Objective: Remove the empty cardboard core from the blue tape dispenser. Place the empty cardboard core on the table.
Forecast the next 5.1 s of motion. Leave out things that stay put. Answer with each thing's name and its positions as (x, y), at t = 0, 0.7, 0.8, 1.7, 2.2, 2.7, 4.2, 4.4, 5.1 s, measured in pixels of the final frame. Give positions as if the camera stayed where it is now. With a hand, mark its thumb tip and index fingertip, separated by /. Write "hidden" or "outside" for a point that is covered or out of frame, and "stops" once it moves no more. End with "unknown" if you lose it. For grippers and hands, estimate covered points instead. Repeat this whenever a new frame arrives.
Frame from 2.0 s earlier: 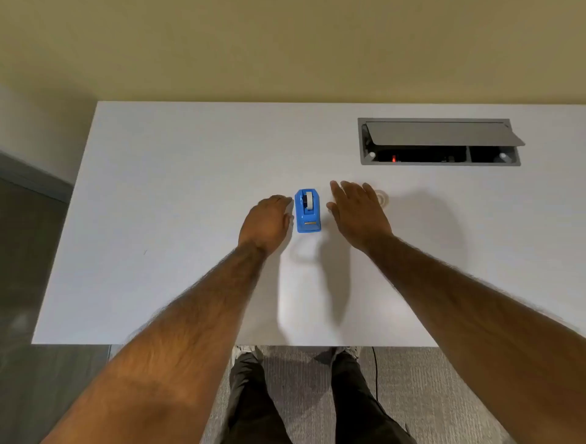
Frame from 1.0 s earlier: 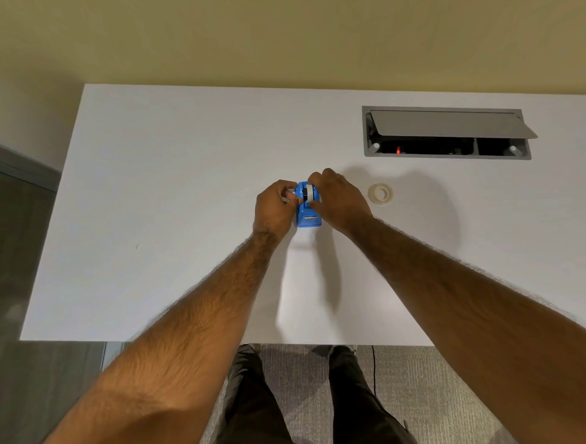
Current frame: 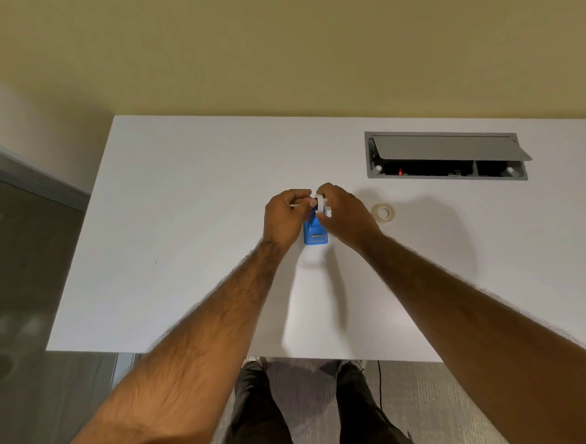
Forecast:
empty white cardboard tape core: (320, 203) (316, 194) (315, 193) (319, 204) (323, 206) (326, 206) (318, 195) (318, 195) (312, 160)
black dispenser axle: (315, 202) (320, 194) (320, 195) (317, 204) (319, 206) (322, 206) (325, 194) (326, 197) (328, 201)
left hand: (310, 202)/(308, 196) (312, 195)/(309, 196) (312, 196)/(309, 196) (316, 208)/(312, 192) (311, 206)/(318, 194) (315, 204)/(319, 196) (313, 197)/(316, 197) (318, 198)/(314, 185) (315, 170)/(313, 154)
right hand: (319, 212)/(320, 197) (317, 201)/(320, 189) (314, 201)/(319, 190) (332, 200)/(322, 191) (328, 201)/(321, 197) (330, 202)/(324, 199) (327, 200)/(324, 189) (328, 202)/(325, 193) (334, 206)/(330, 203)

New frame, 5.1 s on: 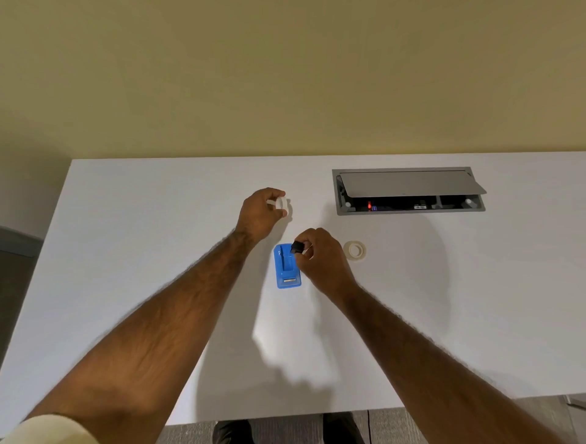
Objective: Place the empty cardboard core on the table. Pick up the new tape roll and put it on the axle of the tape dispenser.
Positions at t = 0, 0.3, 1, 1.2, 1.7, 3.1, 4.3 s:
black dispenser axle: (298, 247) (299, 256) (300, 254) (291, 254) (292, 251) (275, 244) (282, 228)
new beige tape roll: (354, 250) (354, 250) (354, 250) (354, 250) (354, 250) (338, 245) (290, 233)
left hand: (284, 213)/(281, 197) (285, 207)/(284, 192) (277, 241)/(279, 235) (281, 261)/(285, 247) (288, 259)/(291, 246) (273, 253)/(276, 240) (280, 239)/(281, 227)
right hand: (303, 252)/(300, 249) (303, 261)/(299, 256) (302, 259)/(300, 256) (295, 260)/(293, 251) (300, 259)/(299, 247) (332, 252)/(332, 236) (288, 246)/(284, 213)

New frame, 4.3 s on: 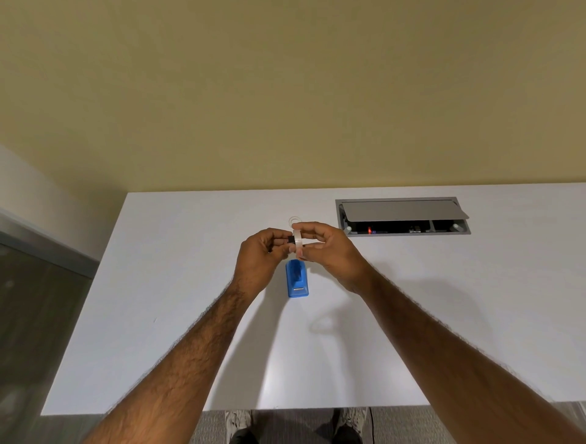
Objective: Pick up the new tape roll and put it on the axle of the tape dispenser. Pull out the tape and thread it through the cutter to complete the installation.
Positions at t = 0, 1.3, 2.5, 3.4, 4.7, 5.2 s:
black dispenser axle: (292, 240) (295, 241) (295, 256) (293, 267) (299, 268) (292, 269)
new beige tape roll: (298, 242) (301, 241) (300, 254) (297, 267) stops
left hand: (290, 248)/(291, 238) (291, 248)/(295, 238) (285, 261)/(289, 253) (288, 273)/(288, 265) (289, 273)/(289, 268) (280, 269)/(285, 268)
right hand: (296, 251)/(293, 227) (295, 252)/(295, 229) (301, 268)/(298, 251) (294, 277)/(297, 260) (293, 276)/(297, 259) (307, 264)/(301, 268)

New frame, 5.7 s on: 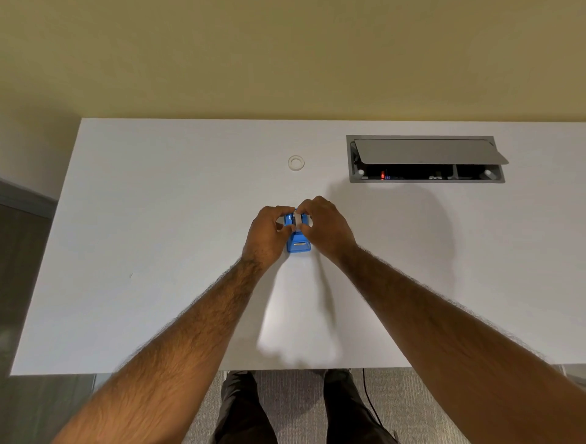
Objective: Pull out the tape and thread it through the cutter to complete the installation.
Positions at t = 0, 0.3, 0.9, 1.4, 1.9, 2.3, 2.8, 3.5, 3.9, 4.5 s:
right hand: (303, 221)/(301, 213) (303, 220)/(301, 215) (302, 209)/(301, 214) (301, 207)/(301, 213) (300, 206)/(301, 211) (300, 210)/(304, 216) (302, 209)/(305, 216) (300, 207)/(305, 213) (300, 208)/(303, 214) (299, 211)/(303, 216)

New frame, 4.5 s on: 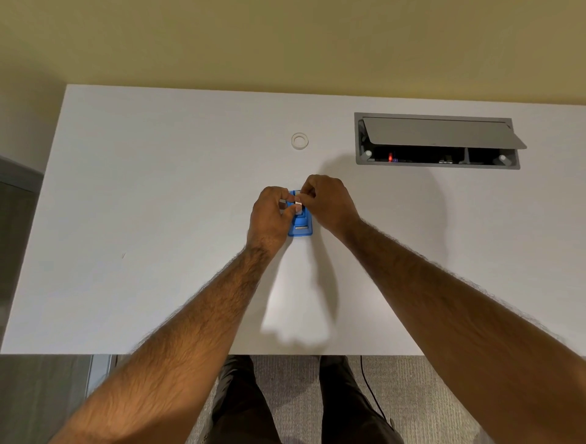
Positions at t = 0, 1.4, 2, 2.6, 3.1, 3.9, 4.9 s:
right hand: (301, 193)/(306, 198) (303, 198)/(305, 196) (298, 197)/(302, 199) (304, 198)/(303, 200) (301, 197)/(304, 200) (315, 206)/(313, 213) (295, 211)/(295, 215)

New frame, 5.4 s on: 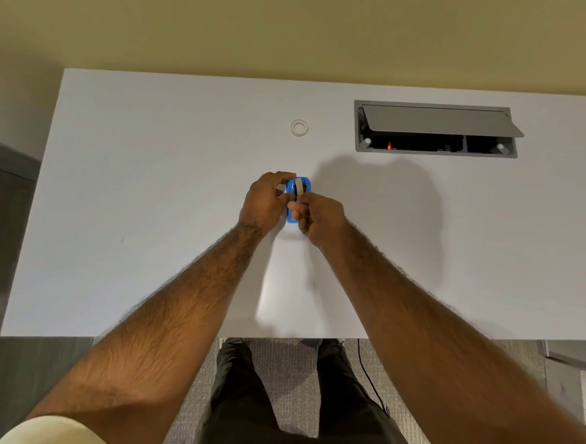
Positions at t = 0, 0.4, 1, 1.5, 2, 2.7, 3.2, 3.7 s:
left hand: (288, 196)/(292, 179) (287, 193)/(291, 176) (289, 193)/(292, 178) (290, 192)/(292, 178) (290, 192)/(292, 179) (289, 192)/(292, 179) (287, 192)/(292, 178) (287, 183)/(292, 178)
right hand: (298, 201)/(295, 201) (296, 205)/(294, 208) (298, 210)/(296, 214) (299, 216)/(298, 218) (302, 219)/(300, 221) (299, 219)/(296, 221) (300, 214)/(296, 221) (301, 222)/(300, 222)

